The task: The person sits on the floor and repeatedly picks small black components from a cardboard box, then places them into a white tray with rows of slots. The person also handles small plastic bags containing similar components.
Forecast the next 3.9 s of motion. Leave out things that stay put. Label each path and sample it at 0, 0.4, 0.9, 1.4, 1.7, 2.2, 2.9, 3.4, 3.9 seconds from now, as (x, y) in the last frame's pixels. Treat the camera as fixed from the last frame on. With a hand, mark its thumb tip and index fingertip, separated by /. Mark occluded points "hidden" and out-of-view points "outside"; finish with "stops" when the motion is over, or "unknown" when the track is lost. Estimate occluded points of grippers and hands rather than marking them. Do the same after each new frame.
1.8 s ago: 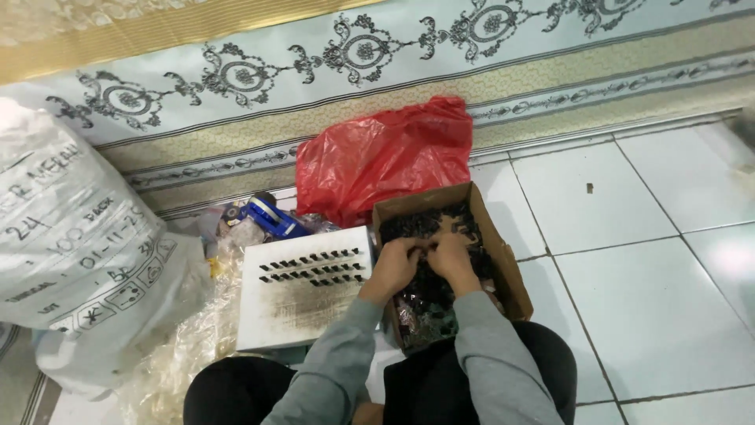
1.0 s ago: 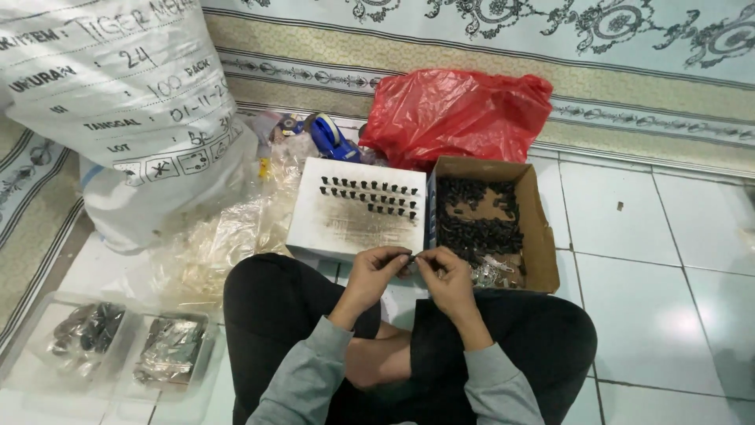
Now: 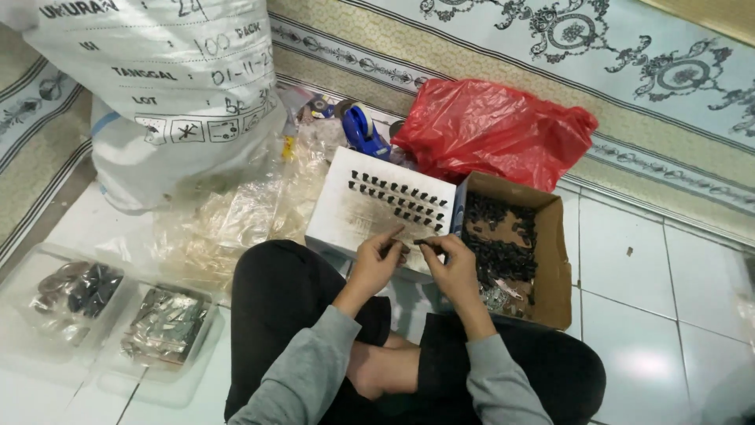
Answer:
small black component: (420, 242) (395, 210) stops
left hand: (401, 243)/(404, 230) (380, 229)/(376, 208) (384, 231)/(378, 208) (386, 234)/(379, 209) (393, 228)/(391, 209) (493, 253)/(496, 244) (504, 225)/(503, 227) (508, 235)/(518, 232) (512, 239)/(509, 242)
right hand: (423, 247)/(424, 243) (395, 213)/(398, 210) (392, 213)/(393, 209) (391, 213)/(393, 206) (422, 210)/(426, 202) (522, 270)/(527, 268) (523, 245)/(520, 241) (525, 241)/(521, 239) (523, 247)/(518, 250)

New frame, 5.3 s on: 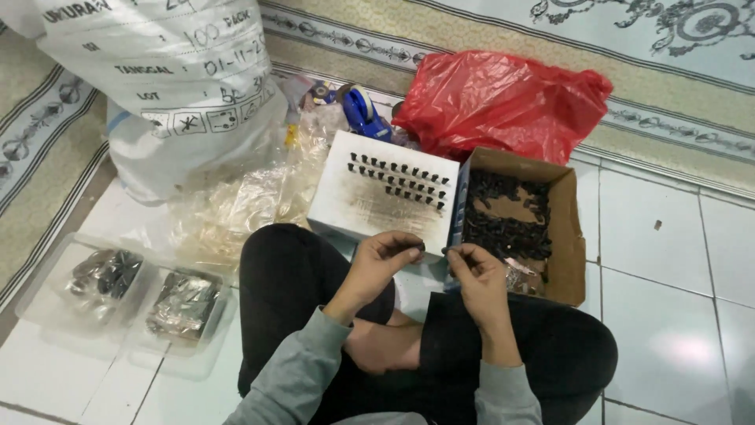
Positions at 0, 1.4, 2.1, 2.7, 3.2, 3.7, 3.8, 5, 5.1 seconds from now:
small black component: (420, 247) (375, 178) (377, 182) (382, 186) stops
left hand: (420, 252)/(423, 239) (357, 199)/(355, 176) (370, 204)/(367, 179) (406, 203)/(411, 192) (509, 203)/(512, 205) (506, 205)/(512, 201) (515, 204)/(516, 204) (516, 206)/(516, 213) (513, 205)/(513, 212)
right hand: (450, 252)/(449, 253) (376, 180)/(378, 177) (378, 184)/(380, 178) (476, 197)/(479, 190) (521, 219)/(519, 221) (527, 213)/(522, 210) (528, 212)/(520, 209) (523, 222)/(519, 224) (523, 224)/(520, 227)

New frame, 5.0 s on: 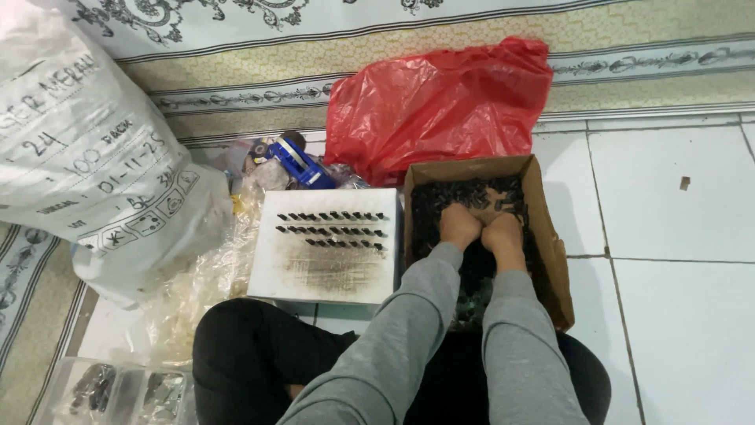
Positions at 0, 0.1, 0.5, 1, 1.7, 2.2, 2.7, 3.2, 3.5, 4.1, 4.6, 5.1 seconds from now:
small black component: hidden hidden hidden (301, 264) (281, 251) (278, 255) (272, 243) (303, 244) stops
left hand: (470, 220)/(473, 227) (467, 220)/(469, 227) (468, 222)/(470, 230) (278, 273)/(287, 263) (243, 267)/(244, 254) (247, 268)/(247, 255) (244, 254)/(244, 242) (275, 267)/(283, 247) (261, 268)/(271, 247) (269, 266)/(276, 246) (269, 260)/(275, 245) (447, 234)/(450, 234)
right hand: (491, 232)/(490, 234) (491, 235)/(490, 237) (496, 234)/(493, 237) (365, 268)/(369, 264) (258, 259)/(259, 260) (250, 264)/(249, 266) (246, 253)/(246, 249) (290, 249)/(290, 244) (296, 247)/(294, 243) (297, 249)/(296, 242) (420, 226)/(424, 219) (476, 250)/(483, 243)

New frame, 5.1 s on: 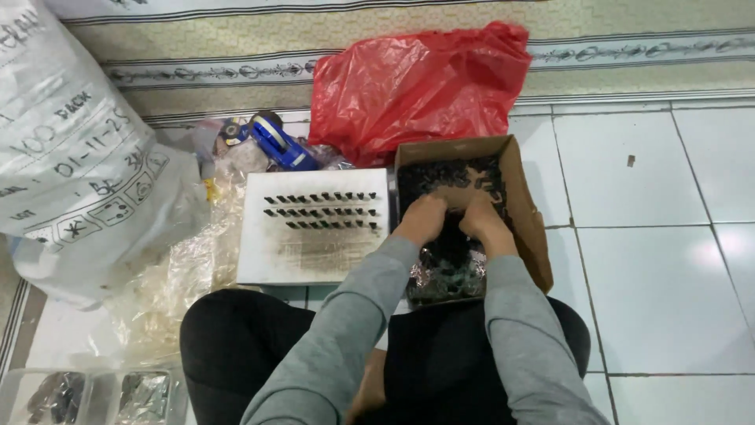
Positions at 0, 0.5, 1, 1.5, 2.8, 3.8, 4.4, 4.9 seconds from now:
small black component: hidden hidden hidden hidden (342, 254) (348, 257) (345, 256) (320, 244)
left hand: (437, 212)/(440, 212) (445, 218)/(443, 225) (440, 209)/(443, 219) (455, 198)/(456, 202) (324, 261)/(331, 250) (328, 262)/(332, 253) (325, 262)/(331, 253) (299, 253)/(306, 242)
right hand: (463, 227)/(468, 220) (462, 224)/(468, 221) (458, 223)/(466, 222) (467, 206)/(467, 208) (353, 254)/(352, 248) (345, 261)/(347, 257) (339, 263)/(342, 261) (310, 254)/(314, 247)

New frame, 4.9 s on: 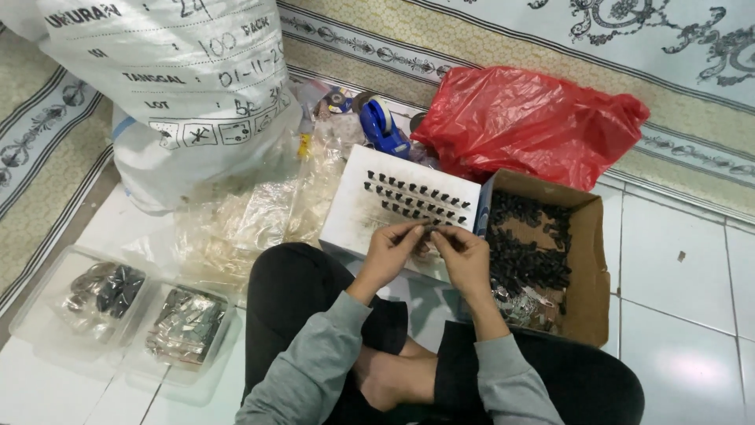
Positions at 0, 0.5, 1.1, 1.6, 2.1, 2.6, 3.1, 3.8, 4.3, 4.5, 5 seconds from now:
small black component: (427, 228) (375, 199) stops
left hand: (427, 229)/(432, 221) (357, 214)/(359, 197) (362, 211)/(363, 193) (367, 211)/(361, 193) (525, 246)/(525, 240) (532, 220)/(532, 222) (533, 228)/(535, 231) (526, 243)/(527, 251) (554, 245)/(554, 243) (563, 249)/(563, 242) (478, 285)/(483, 276)
right hand: (432, 233)/(434, 228) (377, 202)/(377, 198) (376, 207)/(376, 197) (391, 206)/(393, 195) (538, 244)/(536, 239) (565, 231)/(562, 218) (561, 240)/(559, 231) (550, 245)/(544, 248) (551, 251)/(548, 249) (554, 252)/(552, 247) (490, 284)/(485, 281)

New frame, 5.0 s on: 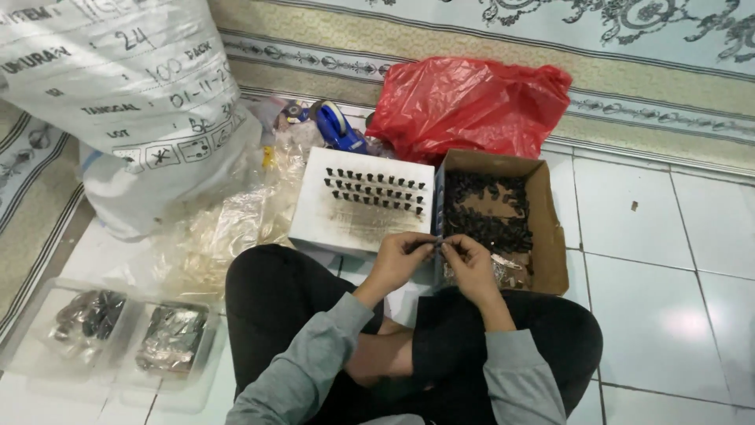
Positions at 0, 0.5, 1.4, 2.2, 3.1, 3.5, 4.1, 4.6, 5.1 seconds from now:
small black component: (438, 242) (420, 263) (337, 190) (323, 194) stops
left hand: (431, 246)/(435, 238) (412, 263)/(418, 256) (307, 210)/(307, 195) (310, 207)/(310, 191) (313, 210)/(312, 193) (314, 210)/(312, 193) (313, 215)/(306, 196) (296, 220)/(290, 205) (216, 241)/(214, 232)
right hand: (443, 245)/(439, 243) (420, 266)/(418, 269) (335, 196)/(335, 191) (329, 197)/(328, 191) (337, 195)/(339, 183) (460, 208)/(469, 195) (484, 241)/(493, 239) (482, 248)/(492, 245) (471, 249)/(478, 246)

